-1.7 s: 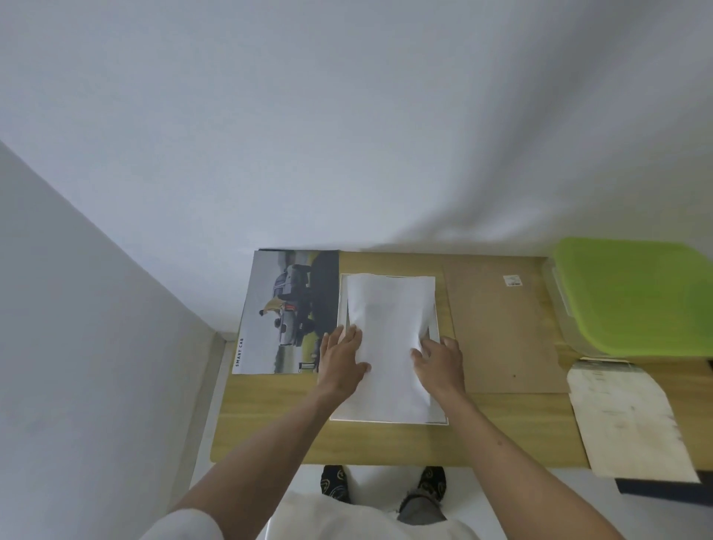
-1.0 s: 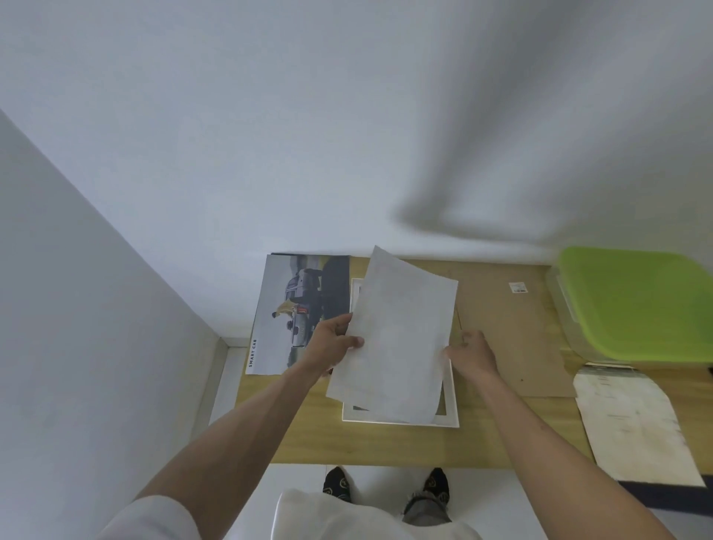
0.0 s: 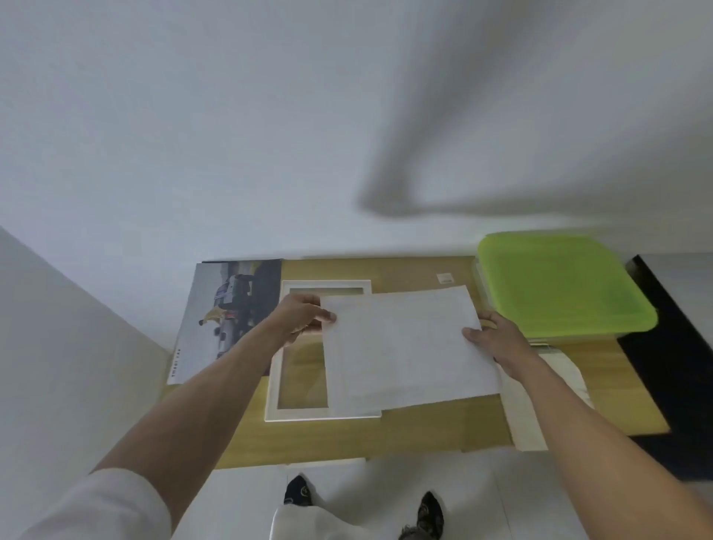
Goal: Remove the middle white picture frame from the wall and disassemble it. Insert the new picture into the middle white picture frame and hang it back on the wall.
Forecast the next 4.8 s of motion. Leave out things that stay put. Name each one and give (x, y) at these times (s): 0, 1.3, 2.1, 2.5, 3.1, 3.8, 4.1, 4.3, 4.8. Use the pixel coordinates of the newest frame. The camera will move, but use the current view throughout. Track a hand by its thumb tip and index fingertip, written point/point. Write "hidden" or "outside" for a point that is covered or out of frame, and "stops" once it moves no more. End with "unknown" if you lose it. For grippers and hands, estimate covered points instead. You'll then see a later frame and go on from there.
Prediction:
blank white paper sheet: (407, 349) (563, 395) (548, 378) stops
gray truck and man picture: (226, 318) (226, 318) (226, 318) (226, 318) (226, 318) (223, 308) (237, 300) (251, 298) (312, 313)
left hand: (335, 322)/(328, 314) (541, 412)/(527, 379) (471, 366)/(454, 345) (365, 344)/(350, 327) (218, 354)/(186, 340) (179, 342)/(176, 329) (204, 314)/(204, 297) (231, 284)/(237, 300) (263, 316)/(266, 313)
right hand: (463, 335)/(470, 321) (606, 395)/(605, 370) (516, 378)/(511, 350) (406, 341)/(406, 312) (254, 365)/(254, 335) (225, 333)/(230, 321) (200, 261)/(221, 259) (255, 251)/(254, 261) (349, 293)/(343, 288)

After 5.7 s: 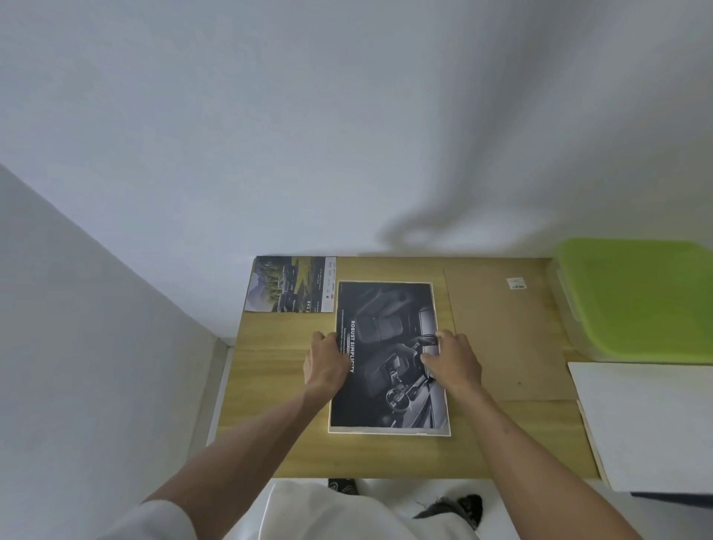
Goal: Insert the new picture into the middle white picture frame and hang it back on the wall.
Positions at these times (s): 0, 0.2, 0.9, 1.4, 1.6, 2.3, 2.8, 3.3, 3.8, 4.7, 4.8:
large white picture frame: (388, 356) (388, 356) (388, 356) (388, 356) (388, 356) (388, 356) (388, 356) (388, 356) (388, 356) (389, 367) (388, 374)
large brown backing board: (507, 328) (507, 328) (507, 328) (507, 328) (507, 330) (470, 322) (389, 339) (389, 362) (389, 364) (389, 366) (388, 373)
left hand: (341, 355)/(339, 342) (345, 355)/(341, 338) (344, 345)/(336, 329) (469, 345)/(457, 326) (487, 354)/(465, 343) (430, 337)/(437, 329) (341, 365)/(338, 347) (331, 384)/(346, 378) (336, 369)/(351, 319) (360, 376)/(347, 339) (361, 371)/(349, 342)
right hand: (426, 354)/(437, 334) (422, 355)/(432, 334) (436, 346)/(444, 325) (543, 352)/(555, 333) (547, 356)/(557, 338) (515, 336)/(518, 322) (431, 376)/(437, 344) (429, 400)/(439, 368) (426, 398)/(437, 327) (423, 371)/(440, 353) (423, 365)/(442, 355)

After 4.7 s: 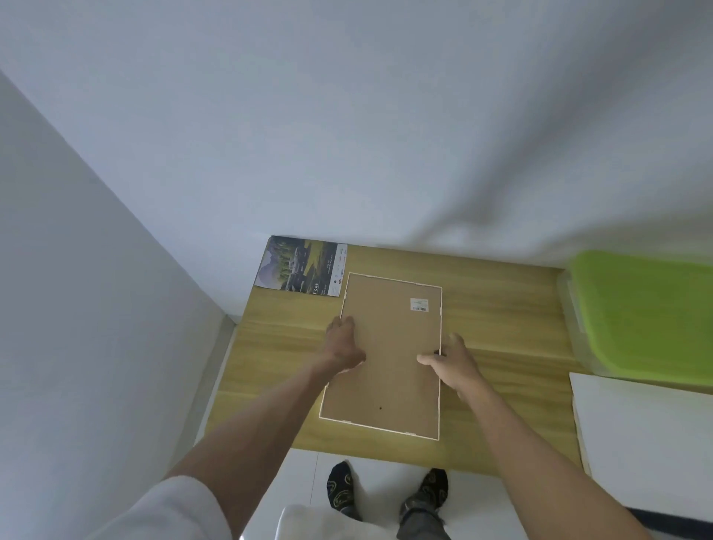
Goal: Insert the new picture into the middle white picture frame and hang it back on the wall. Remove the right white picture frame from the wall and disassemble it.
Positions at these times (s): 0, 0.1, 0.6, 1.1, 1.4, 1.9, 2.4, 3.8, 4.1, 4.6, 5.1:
large white picture frame: (388, 354) (386, 360) (411, 358) (463, 366) (483, 342) (562, 226) outside outside outside outside outside
gray truck and man picture: hidden hidden hidden (455, 320) (483, 339) (561, 224) outside outside outside outside outside
large brown backing board: (388, 354) (386, 360) (410, 357) hidden hidden hidden hidden hidden hidden hidden hidden
left hand: (358, 359)/(350, 323) (360, 354)/(351, 325) (422, 307)/(399, 288) (440, 295)/(422, 296) (455, 278)/(449, 262) (532, 102)/(527, 75) outside outside outside outside unknown
right hand: (420, 361)/(439, 347) (421, 355)/(441, 348) (445, 346)/(450, 327) (435, 364)/(445, 328) (546, 304)/(567, 262) outside outside outside outside outside unknown

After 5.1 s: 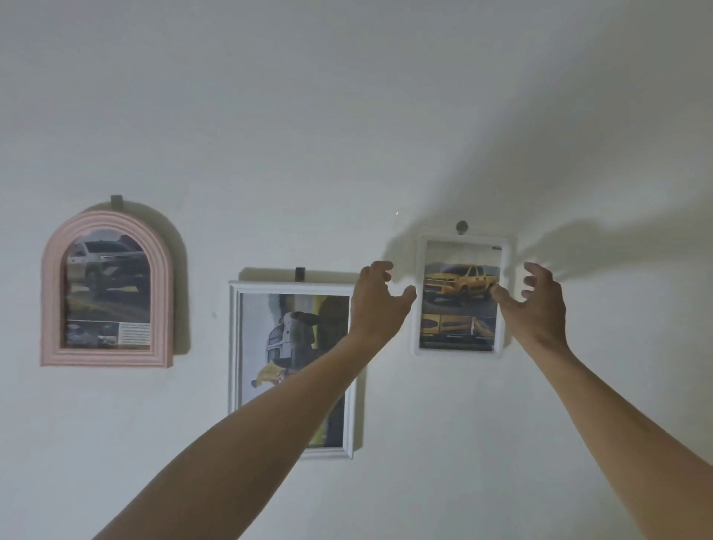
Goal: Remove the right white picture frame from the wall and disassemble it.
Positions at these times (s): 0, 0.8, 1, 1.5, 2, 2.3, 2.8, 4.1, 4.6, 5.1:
small white rounded picture frame: (461, 294) (472, 296) (464, 330) (345, 475) outside outside outside outside outside outside
yellow pickup truck picture: (461, 295) (472, 297) (464, 331) (347, 474) outside outside hidden hidden hidden outside
left hand: (413, 286)/(391, 263) (427, 309)/(420, 297) (420, 340)/(412, 330) (297, 489)/(295, 471) outside outside outside outside outside outside
right hand: (494, 287)/(525, 266) (512, 309)/(518, 290) (504, 349)/(511, 327) (390, 497)/(396, 465) outside outside outside outside outside outside

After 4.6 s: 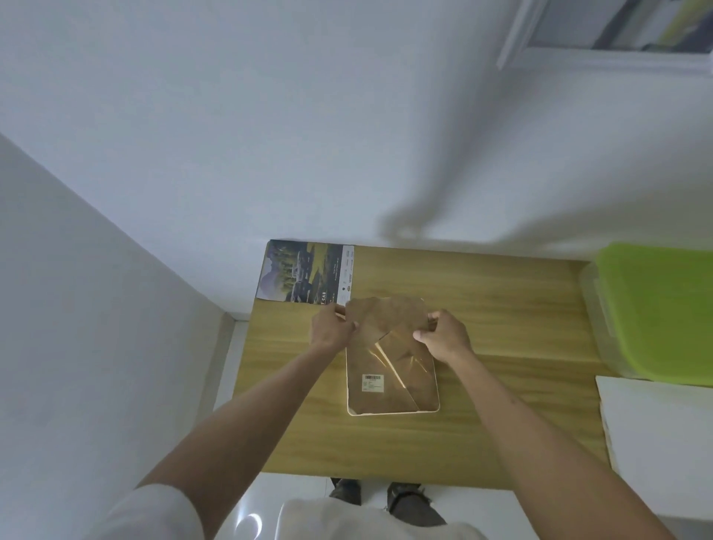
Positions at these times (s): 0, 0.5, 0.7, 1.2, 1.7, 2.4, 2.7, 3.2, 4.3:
small white rounded picture frame: (391, 359) (390, 358) (390, 358) (390, 358) (390, 358) (390, 358) (390, 358) (377, 360) (388, 358)
yellow pickup truck picture: hidden (372, 363) (372, 363) (372, 363) (372, 363) (372, 363) (372, 363) (387, 352) (459, 358)
small brown backing board with stand: (391, 355) (398, 348) (431, 333) (526, 331) (532, 323) stops
left hand: (357, 325)/(348, 317) (367, 329)/(361, 295) (406, 337)/(400, 295) (509, 341)/(498, 298) (524, 366)/(502, 317) (415, 350)/(395, 309) (374, 405)/(351, 329) (368, 400)/(354, 334) (437, 377)/(433, 357)
right hand: (416, 337)/(426, 322) (434, 344)/(444, 306) (465, 331)/(473, 303) (547, 353)/(553, 321) (553, 350)/(556, 337) (456, 359)/(452, 332) (425, 379)/(434, 350) (406, 375)/(425, 358) (505, 395)/(512, 374)

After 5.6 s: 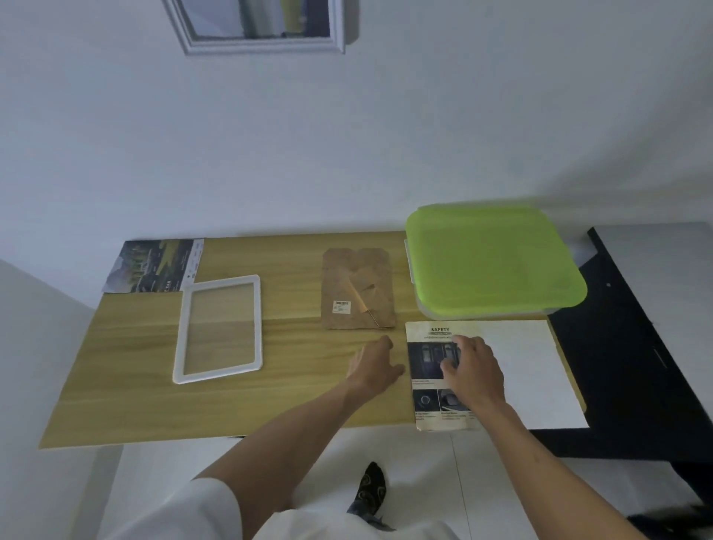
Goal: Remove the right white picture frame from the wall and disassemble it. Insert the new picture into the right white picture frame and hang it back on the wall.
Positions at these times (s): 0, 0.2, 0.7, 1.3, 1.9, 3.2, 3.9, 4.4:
yellow pickup truck picture: (441, 374) (452, 360) stops
small car and landscape picture: (155, 265) (155, 265) (155, 265) (155, 265) (152, 262) (217, 285) (228, 329) (227, 329)
left hand: (403, 366)/(389, 345) (361, 342)/(348, 318) (203, 306)/(192, 289) (122, 294)/(114, 270) (96, 283)/(102, 270) (167, 294)/(172, 279) (182, 330)/(184, 317) (183, 327)/(184, 310)
right hand: (448, 360)/(455, 341) (391, 340)/(399, 319) (243, 298)/(253, 277) (154, 293)/(163, 272) (148, 291)/(155, 271) (236, 281)/(238, 263) (245, 323)/(252, 303) (245, 323)/(251, 302)

